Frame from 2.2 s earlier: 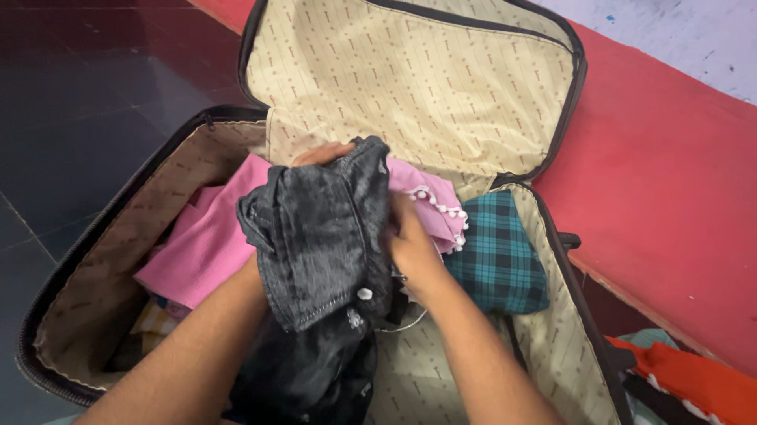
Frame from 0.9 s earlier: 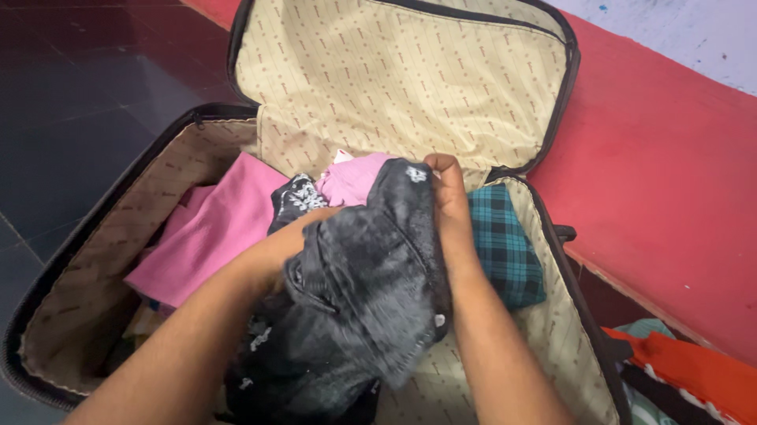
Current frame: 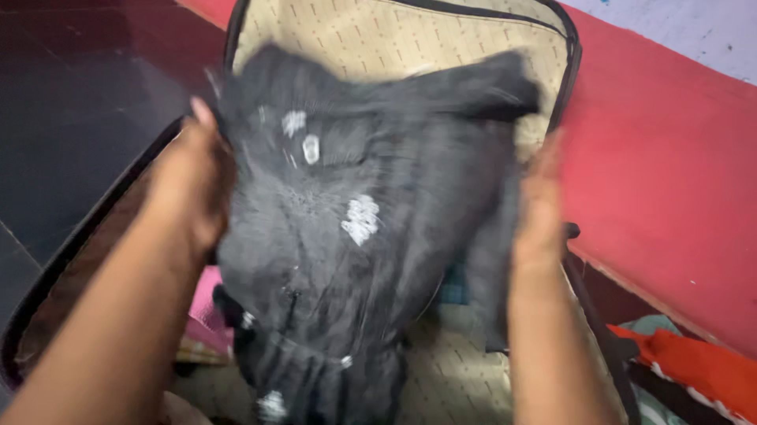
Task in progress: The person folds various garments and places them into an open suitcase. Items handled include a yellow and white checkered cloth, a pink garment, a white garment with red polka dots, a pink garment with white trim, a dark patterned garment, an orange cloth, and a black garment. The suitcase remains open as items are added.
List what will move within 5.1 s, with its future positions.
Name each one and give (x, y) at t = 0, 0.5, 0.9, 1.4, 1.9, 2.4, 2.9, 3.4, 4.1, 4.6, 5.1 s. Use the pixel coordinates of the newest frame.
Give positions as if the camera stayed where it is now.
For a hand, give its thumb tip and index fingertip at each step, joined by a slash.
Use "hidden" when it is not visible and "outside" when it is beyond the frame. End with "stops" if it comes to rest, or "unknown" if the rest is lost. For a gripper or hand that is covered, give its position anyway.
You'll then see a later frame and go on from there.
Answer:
dark grey dress with white embroidery: (355, 230) (335, 284) (327, 280) (331, 274) (331, 250) (305, 213) (311, 218) (314, 225) (334, 267) (306, 290) (350, 270)
left hand: (197, 87)/(232, 118) (276, 298)/(242, 291) (297, 261)/(279, 268) (269, 158)/(280, 151) (304, 191)/(290, 112) (273, 118)/(230, 17) (232, 87)/(262, 69) (222, 101)/(250, 72) (249, 150)/(209, 55) (206, 142)/(197, 111) (244, 190)/(250, 154)
right hand: (488, 190)/(465, 191) (420, 271)/(434, 292) (397, 287)/(411, 307) (379, 223)/(382, 213) (411, 215)/(411, 226) (389, 223)/(365, 216) (374, 210)/(351, 203) (377, 240)/(357, 241) (436, 230)/(413, 238) (403, 260)/(394, 218) (531, 179)/(489, 159)

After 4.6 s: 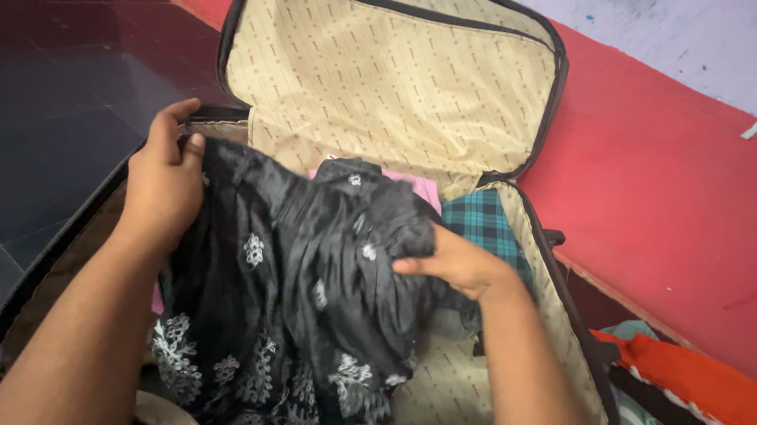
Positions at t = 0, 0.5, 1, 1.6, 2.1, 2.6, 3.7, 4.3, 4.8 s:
dark grey dress with white embroidery: (302, 289) (346, 269) (365, 301) (363, 295) (355, 293) (439, 263) (514, 286) (325, 232) (275, 235)
left hand: (201, 140)/(193, 108) (241, 188)/(247, 152) (338, 183)/(379, 155) (377, 218)/(353, 152) (369, 233)/(354, 166) (383, 247)/(379, 207) (440, 352)/(456, 254) (235, 218)/(229, 177) (279, 233)/(285, 205)
right hand: (398, 259)/(389, 218) (525, 181)/(484, 160) (428, 218)/(409, 213) (417, 163)/(398, 147) (384, 176)/(375, 131) (537, 121)/(526, 69) (593, 150)/(602, 122) (454, 194)/(454, 180) (304, 219)/(305, 156)

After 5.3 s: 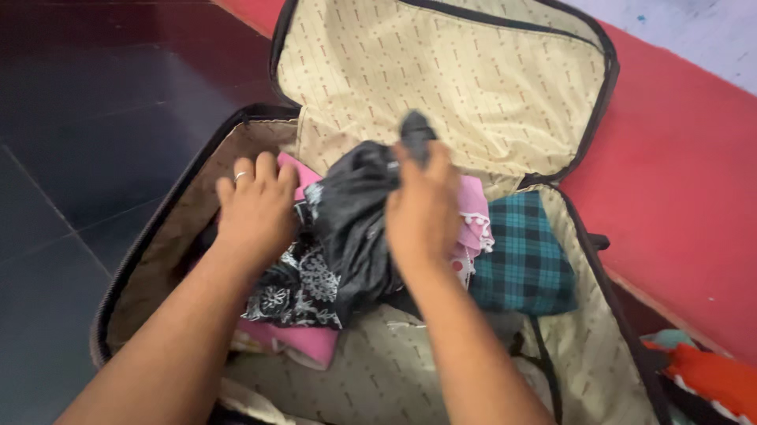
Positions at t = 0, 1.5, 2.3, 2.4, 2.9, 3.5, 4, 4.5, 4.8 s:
dark grey dress with white embroidery: (337, 242) (278, 245) (372, 324) (423, 352) (484, 364) (502, 361) (529, 357) (546, 361) (546, 361)
orange cloth with white tassels: (716, 380) (716, 380) (716, 380) (716, 380) (716, 380) (716, 380) (716, 380) (716, 380) outside
left hand: (295, 218)/(292, 187) (265, 198)/(229, 196) (337, 240)/(334, 266) (361, 292)/(348, 286) (417, 350)/(393, 330) (436, 348)/(422, 326) (428, 329)/(414, 334) (410, 311)/(390, 332) (380, 270)/(374, 285)
right hand: (399, 196)/(401, 151) (309, 233)/(345, 205) (413, 266)/(397, 257) (450, 307)/(438, 288) (513, 335)/(502, 317) (526, 350)/(536, 329) (480, 376)/(451, 359) (676, 273)/(675, 268) (713, 391)/(723, 375)

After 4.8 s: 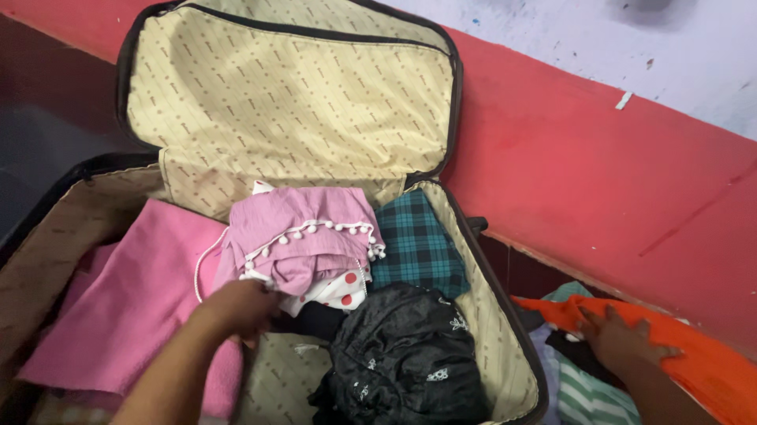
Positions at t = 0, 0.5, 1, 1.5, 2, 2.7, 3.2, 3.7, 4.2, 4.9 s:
orange cloth with white tassels: (674, 354) (629, 231) (153, 290) (218, 286) (187, 270) (259, 277) (195, 271) (309, 278) (270, 228) (246, 245)
left hand: (276, 300)/(274, 316) (200, 221)/(222, 219) (163, 230)/(203, 222) (162, 236)/(200, 234) (90, 207)/(140, 205) (125, 249)/(166, 253) (15, 192)/(88, 191) (199, 221)/(229, 229) (53, 172)/outside (123, 220)/(62, 104)
right hand: (582, 325)/(589, 308) (653, 167)/(635, 172) (194, 292)/(196, 284) (368, 207)/(338, 210) (394, 210)/(363, 194) (370, 235)/(346, 219) (374, 213)/(370, 185) (431, 205)/(412, 201) (485, 164)/(530, 161) (365, 218)/(424, 141)

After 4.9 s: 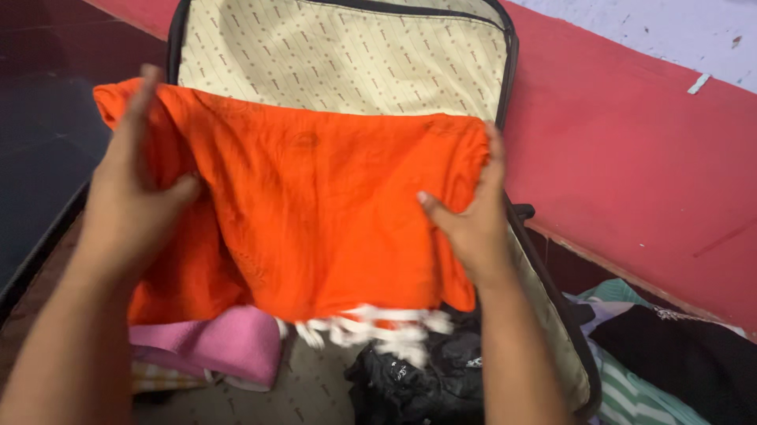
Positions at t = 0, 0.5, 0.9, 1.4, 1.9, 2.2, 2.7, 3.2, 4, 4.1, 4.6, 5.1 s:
orange cloth with white tassels: (307, 213) (363, 205) (354, 242) (216, 262) (193, 252) (187, 254) (190, 253) (191, 261) (210, 256) (214, 256) (220, 253) (203, 255)
light pink garment with white pom-pom trim: (340, 211) (340, 211) (340, 211) (340, 211) (340, 211) (340, 211) (361, 201) (350, 207) (360, 206) (368, 205) (366, 205) (359, 207)
left hand: (194, 182)/(149, 64) (381, 237)/(425, 164) (298, 190)/(306, 177) (191, 227)/(155, 170) (230, 265)/(212, 231) (266, 261)/(272, 218) (280, 275)/(272, 241) (259, 253)/(256, 219) (196, 192)/(209, 198) (194, 207)/(177, 200) (245, 266)/(197, 230) (242, 250)/(210, 209)
right hand: (419, 197)/(489, 118) (397, 186)/(429, 134) (409, 180)/(439, 134) (263, 225)/(300, 192) (247, 278)/(275, 221) (260, 254)/(292, 211) (307, 243)/(321, 210) (324, 256)/(330, 201) (352, 241)/(362, 198) (358, 240)/(368, 197) (353, 240)/(365, 196) (350, 223)/(356, 183)

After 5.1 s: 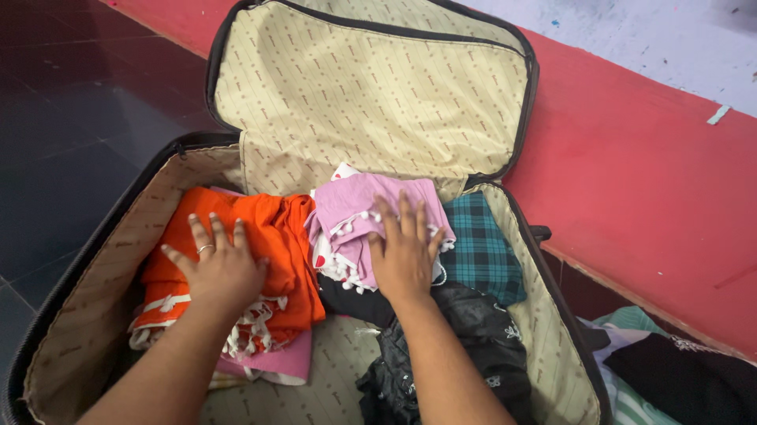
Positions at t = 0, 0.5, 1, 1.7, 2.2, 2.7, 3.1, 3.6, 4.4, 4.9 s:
black garment with white lace trim: (686, 378) (686, 378) (686, 378) (730, 346) (414, 211) (258, 279) (235, 279) (313, 235) (294, 264) (296, 259)
light pink garment with white pom-pom trim: (378, 222) (378, 221) (396, 230) stops
left hand: (264, 259)/(236, 219) (287, 257)/(261, 219) (297, 246)/(274, 212) (292, 249)/(274, 230) (270, 199)/(299, 213) (228, 179)/(311, 177) (195, 171)/(279, 175) (222, 175)/(288, 186) (253, 190)/(279, 200) (274, 185)/(265, 148)
right hand: (370, 238)/(378, 198) (354, 245)/(375, 206) (505, 214)/(520, 184) (736, 296)/(708, 301) (516, 169)/(476, 149) (394, 199)/(375, 192) (306, 285)/(332, 192) (349, 226)/(335, 225) (337, 240)/(345, 216) (331, 239)/(346, 202)

